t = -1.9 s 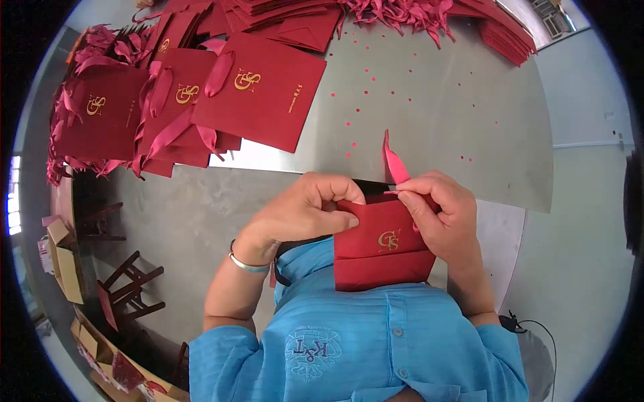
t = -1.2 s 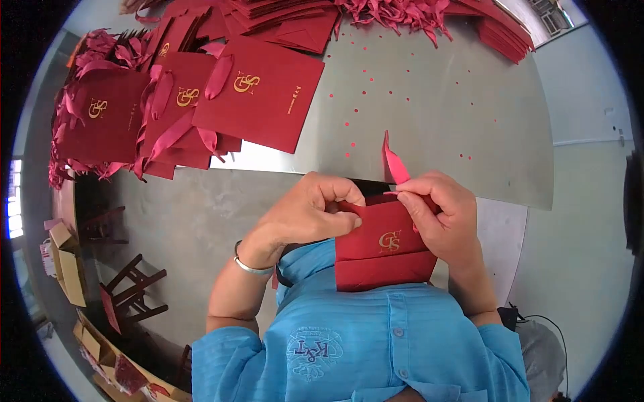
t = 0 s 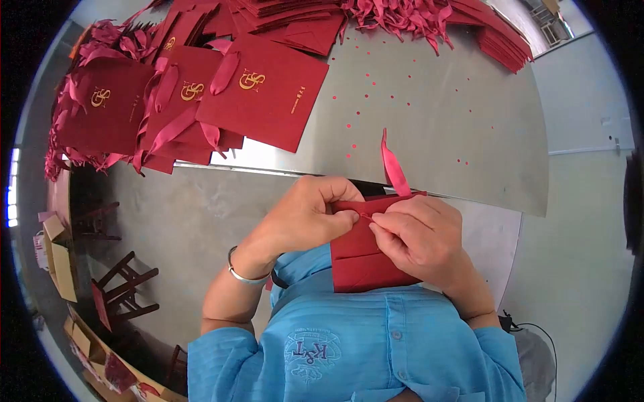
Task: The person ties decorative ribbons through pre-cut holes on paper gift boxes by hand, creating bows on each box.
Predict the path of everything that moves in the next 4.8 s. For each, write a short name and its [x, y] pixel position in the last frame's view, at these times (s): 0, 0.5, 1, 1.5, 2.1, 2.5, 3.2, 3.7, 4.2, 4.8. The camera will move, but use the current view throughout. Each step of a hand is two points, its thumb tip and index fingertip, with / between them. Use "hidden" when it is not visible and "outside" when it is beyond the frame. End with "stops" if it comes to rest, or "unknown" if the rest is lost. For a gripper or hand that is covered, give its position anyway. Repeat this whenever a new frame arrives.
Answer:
small red paper gift bag with gold logo: [370, 249] [365, 250] [359, 254] [395, 248] [410, 253] [406, 253] [406, 247] [401, 240] [394, 244] [388, 248]
pink satin ribbon: [396, 178] [398, 176] [398, 170] [430, 242] [437, 255] [409, 287] [380, 187] [398, 212] [395, 209] [380, 170]
left hand: [351, 218]/[358, 210] [353, 215]/[361, 210] [359, 207]/[367, 202] [368, 214]/[377, 208] [373, 231]/[375, 218] [372, 234]/[373, 227] [368, 230]/[374, 216] [371, 214]/[375, 199] [360, 210]/[366, 197] [365, 209]/[368, 186]
right hand: [380, 222]/[385, 221] [388, 221]/[393, 227] [386, 224]/[383, 223] [406, 189]/[383, 177] [401, 227]/[361, 199] [395, 231]/[358, 203] [406, 137]/[407, 120] [445, 182]/[442, 193] [427, 189]/[428, 182] [390, 215]/[393, 208]

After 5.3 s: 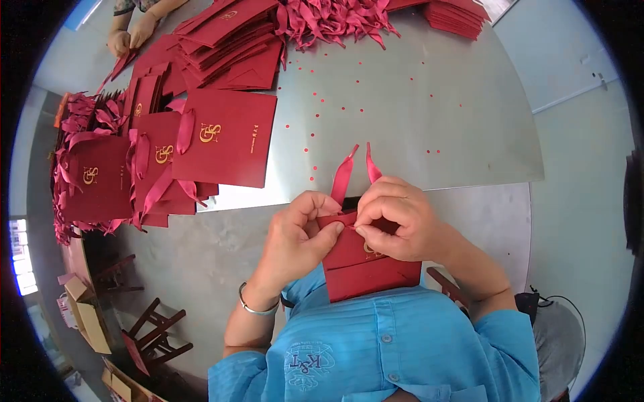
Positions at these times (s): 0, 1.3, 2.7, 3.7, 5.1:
small red paper gift bag with gold logo: [368, 257] [374, 253] [449, 67] [407, 103] [416, 104]
pink satin ribbon: [342, 186] [383, 194] [458, 56] [348, 79] [346, 88]
left hand: [337, 224]/[333, 209] [341, 233]/[340, 223] [358, 90]/[354, 74] [326, 30]/[333, 29] [323, 54]/[310, 67]
right hand: [364, 225]/[368, 223] [385, 184]/[392, 191] [465, 92]/[470, 61] [411, 81]/[420, 67] [422, 82]/[432, 71]

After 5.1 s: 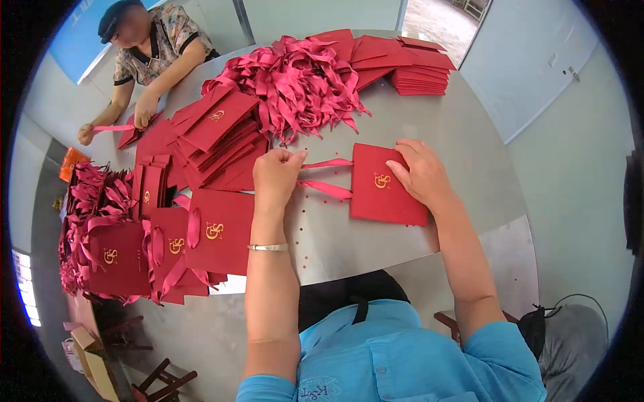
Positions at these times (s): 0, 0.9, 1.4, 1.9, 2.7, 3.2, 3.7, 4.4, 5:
small red paper gift bag with gold logo: [388, 185] [387, 184] [387, 184] [385, 183] [383, 201] [377, 202] [369, 212] [382, 218] [382, 218]
pink satin ribbon: [324, 185] [325, 183] [324, 184] [323, 178] [316, 158] [308, 158] [296, 162] [330, 162] [330, 162]
pink satin ribbon: hidden hidden hidden hidden hidden [328, 103] [345, 147] [343, 159] [351, 160]
left hand: [302, 153]/[293, 165] [292, 170]/[298, 166] [284, 172]/[293, 169] [283, 155]/[282, 145] [364, 184]/[350, 177] [360, 185]/[347, 177] [345, 149]/[342, 146] [347, 154]/[357, 163] [331, 145]/[338, 148]
right hand: [391, 163]/[400, 150] [394, 161]/[400, 147] [393, 163]/[400, 149] [391, 160]/[400, 148] [363, 140]/[371, 129] [343, 113]/[347, 104] [358, 177]/[353, 171] [363, 171]/[354, 164] [380, 198]/[378, 189]

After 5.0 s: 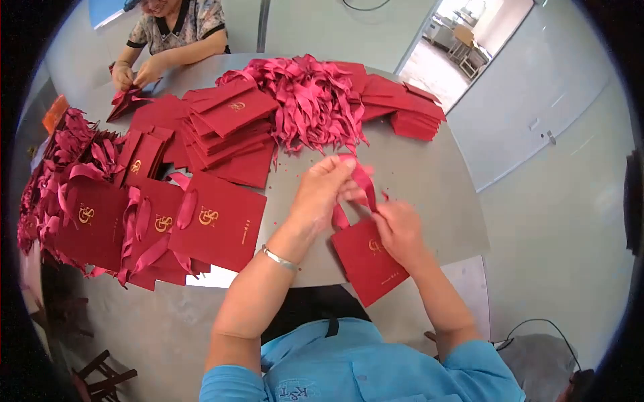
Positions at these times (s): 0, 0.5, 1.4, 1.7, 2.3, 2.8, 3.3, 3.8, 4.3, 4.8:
small red paper gift bag with gold logo: [371, 257] [371, 257] [371, 257] [371, 257] [371, 257] [377, 222] [366, 231] [358, 230] [361, 232] [326, 317]
pink satin ribbon: [339, 214] [339, 214] [339, 214] [339, 214] [339, 214] [344, 168] [343, 168] [344, 167] [335, 173] [320, 249]
pink satin ribbon: [360, 177] [335, 156] [379, 224] [384, 242] [414, 239] [378, 243] [367, 248] [353, 252] [354, 265] [372, 295]
left hand: [349, 160]/[354, 164] [317, 139]/[320, 135] [386, 199]/[390, 208] [393, 221]/[397, 228] [389, 267]/[383, 274] [370, 207]/[367, 194] [362, 200]/[357, 196] [359, 194]/[353, 190] [366, 193]/[353, 190] [329, 281]/[321, 281]
right hand: [376, 216]/[377, 206] [373, 189]/[367, 177] [388, 198]/[376, 191] [395, 211]/[386, 213] [475, 177]/[467, 173] [394, 209]/[393, 211] [383, 218]/[384, 216] [375, 222]/[375, 221] [400, 225]/[399, 223] [373, 277]/[369, 275]

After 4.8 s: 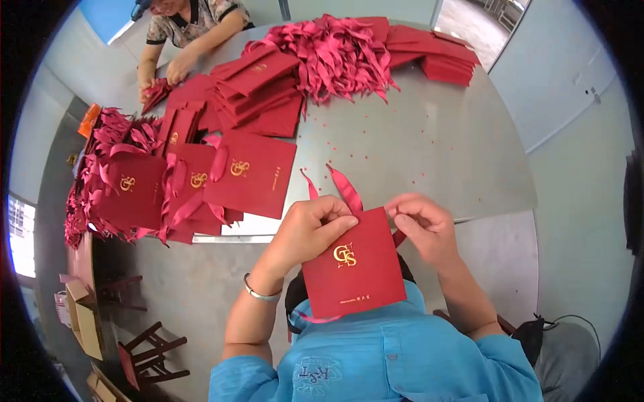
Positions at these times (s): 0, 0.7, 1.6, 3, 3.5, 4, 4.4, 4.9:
small red paper gift bag with gold logo: [353, 263] [361, 277] [356, 274] [367, 277] stops
pink satin ribbon: [343, 188] [348, 206] [342, 204] [348, 205] stops
pink satin ribbon: [399, 237] [371, 225] [361, 228] [361, 231] [363, 229] [372, 225] stops
left hand: [352, 221]/[344, 221] [351, 246]/[363, 233] [346, 252]/[351, 228] [351, 263]/[350, 232] [351, 263]/[345, 231] [353, 259]/[355, 244] [351, 261]/[360, 248] [353, 259]/[362, 249]
right hand: [400, 218]/[395, 215] [375, 231]/[373, 226] [363, 233]/[362, 226] [364, 237]/[363, 231] [366, 235]/[365, 231] [374, 229]/[373, 225] stops

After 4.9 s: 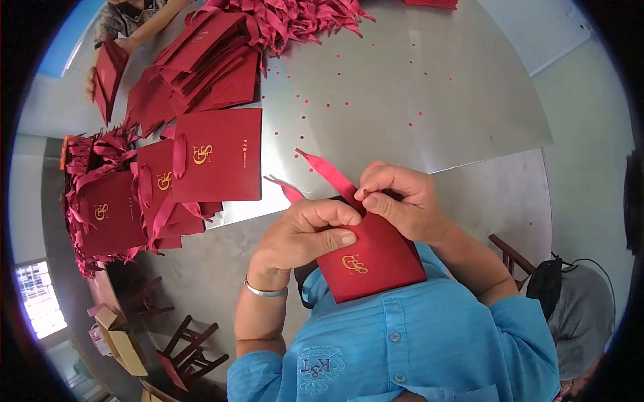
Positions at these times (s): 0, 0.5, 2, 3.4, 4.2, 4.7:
pink satin ribbon: [363, 194] [367, 186] [372, 173] [345, 183] [347, 184] [349, 180]
right hand: [364, 203]/[362, 196] [367, 195]/[366, 192] [374, 179]/[367, 180] [351, 189]/[349, 188] stops

